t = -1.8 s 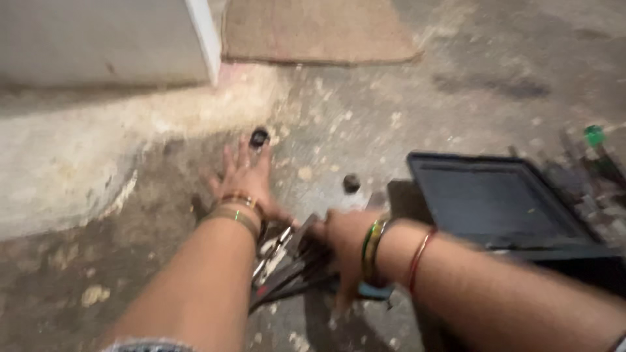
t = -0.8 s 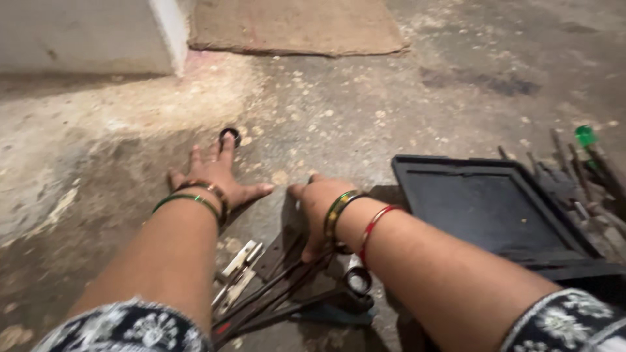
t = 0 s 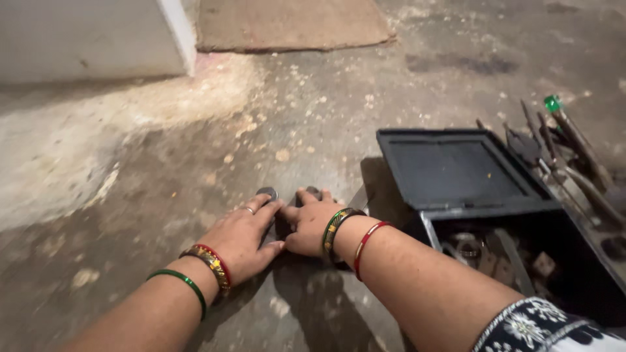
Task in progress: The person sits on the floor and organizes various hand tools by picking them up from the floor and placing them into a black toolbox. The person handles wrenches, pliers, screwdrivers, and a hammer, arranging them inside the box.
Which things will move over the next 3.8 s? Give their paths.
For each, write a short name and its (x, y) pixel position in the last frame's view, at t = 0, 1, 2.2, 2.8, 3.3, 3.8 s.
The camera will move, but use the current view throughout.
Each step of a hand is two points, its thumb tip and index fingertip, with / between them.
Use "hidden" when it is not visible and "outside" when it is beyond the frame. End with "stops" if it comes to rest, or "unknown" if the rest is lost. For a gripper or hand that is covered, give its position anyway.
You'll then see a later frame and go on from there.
small rusty metal cap nut: (312, 194) (333, 284) stops
left hand: (280, 246)/(279, 198) outside/(307, 320) (278, 318)/(271, 279) (320, 340)/(281, 282) (285, 313)/(284, 278) (292, 303)/(291, 281)
right hand: (289, 244)/(281, 209) outside (371, 310)/(357, 269) (333, 292)/(349, 251) (352, 236)/(367, 200) (336, 227)/(375, 210)

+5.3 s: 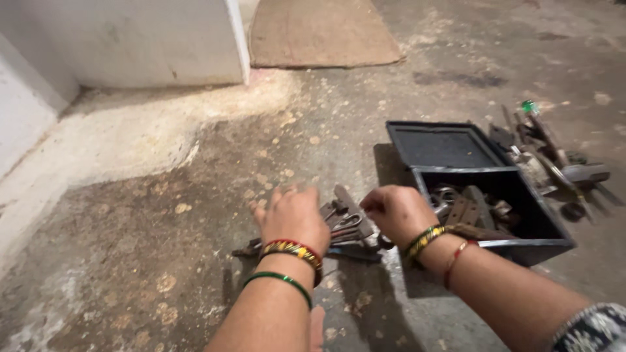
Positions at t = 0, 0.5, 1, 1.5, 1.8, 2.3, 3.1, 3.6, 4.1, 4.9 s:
thin shiny black ring: (385, 241) (385, 241) (385, 241) (385, 241) (385, 241) hidden hidden hidden (469, 169) hidden
left hand: (310, 216)/(314, 200) (328, 234)/(318, 205) (315, 221)/(311, 200) (306, 211)/(306, 196) (307, 213)/(306, 195) (302, 216)/(305, 200) (314, 220)/(309, 199) (313, 223)/(306, 203) (312, 223)/(304, 200) (309, 219)/(304, 198)
right hand: (370, 213)/(365, 206) (460, 208)/(461, 197) (453, 213)/(453, 201) (454, 218)/(448, 207) (445, 200)/(442, 188) (397, 250)/(372, 222) (386, 237)/(377, 233) (419, 177)/(417, 164) (463, 183)/(463, 166) (489, 192)/(492, 172)

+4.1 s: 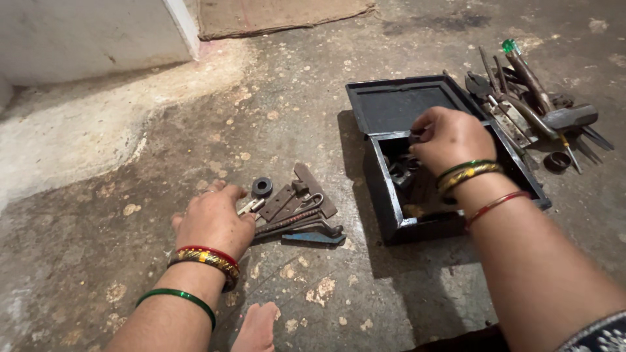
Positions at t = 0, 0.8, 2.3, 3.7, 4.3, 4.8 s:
thick dark grey ring bushing: (262, 186) (262, 186) hidden (453, 138) hidden hidden
thin shiny black ring: (421, 135) hidden (461, 164) stops
left hand: (251, 220)/(242, 195) (246, 216)/(240, 192) (226, 199)/(231, 175) (238, 205)/(239, 182) (234, 212)/(237, 187) (230, 210)/(235, 187)
right hand: (417, 152)/(416, 132) (448, 157)/(452, 134) (298, 211)/(283, 196) (453, 144)/(451, 124) (476, 203)/(489, 189) (481, 198)/(492, 180)

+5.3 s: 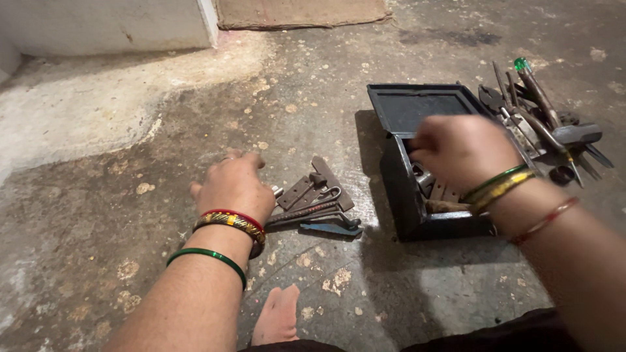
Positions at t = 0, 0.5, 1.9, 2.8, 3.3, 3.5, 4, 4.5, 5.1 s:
small rusty metal cap nut: (317, 179) (317, 179) (317, 179) (317, 179) (325, 177) (329, 177) (338, 175) (451, 150) (444, 151)
flat blue metal blade: (330, 229) (323, 228) (456, 149) (464, 162) stops
left hand: (255, 189)/(261, 168) (259, 190)/(265, 170) (252, 188)/(257, 167) (250, 172)/(257, 150) (260, 172)/(263, 152) (262, 173)/(263, 152) (252, 172)/(262, 149) (266, 187)/(258, 159) (267, 187)/(262, 159)
right hand: (421, 157)/(424, 151) (338, 243)/(341, 227) (466, 160)/(470, 138) (344, 195)/(328, 191) (320, 191)/(307, 176) (325, 189)/(308, 180) (343, 183)/(324, 165) (448, 167)/(447, 140) (441, 160)/(441, 141)

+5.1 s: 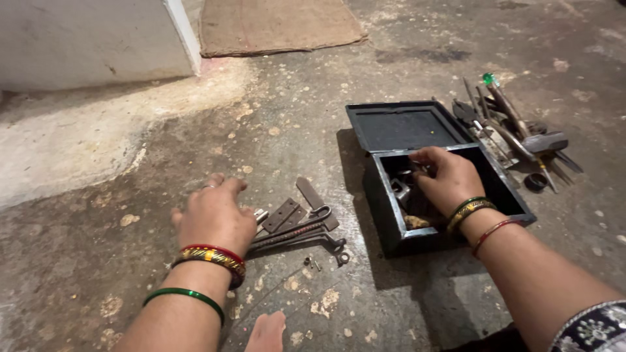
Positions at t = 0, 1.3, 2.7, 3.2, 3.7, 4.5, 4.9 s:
rusty hinge plate with holes: (285, 217) (282, 216) (439, 175) (420, 191) (407, 189) (405, 199) (405, 199)
left hand: (249, 214)/(243, 186) (248, 210)/(249, 188) (234, 210)/(244, 190) stops
right hand: (418, 175)/(416, 158) (306, 214)/(293, 205) (429, 152)/(425, 144) (423, 178)/(426, 163) (408, 182)/(407, 161) (345, 211)/(336, 203) (338, 267)/(352, 261)

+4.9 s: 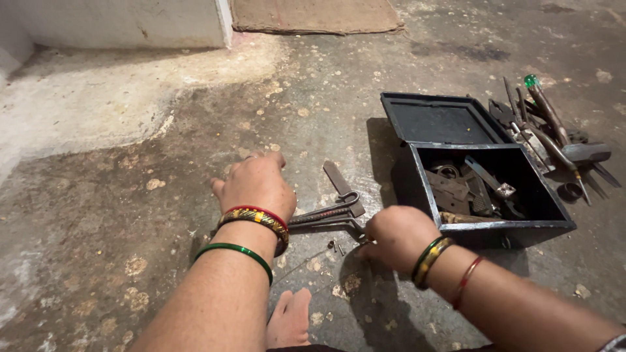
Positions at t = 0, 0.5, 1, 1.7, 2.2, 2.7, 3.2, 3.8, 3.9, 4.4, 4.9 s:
right hand: (364, 252)/(378, 247) (375, 247)/(379, 251) (378, 209)/(373, 203) (491, 186)/(489, 182) (354, 224)/(349, 217) (342, 267)/(330, 256) (347, 259)/(338, 254) (355, 232)/(354, 230) (361, 234)/(351, 232) (355, 247)/(354, 245) (359, 246)/(360, 236)

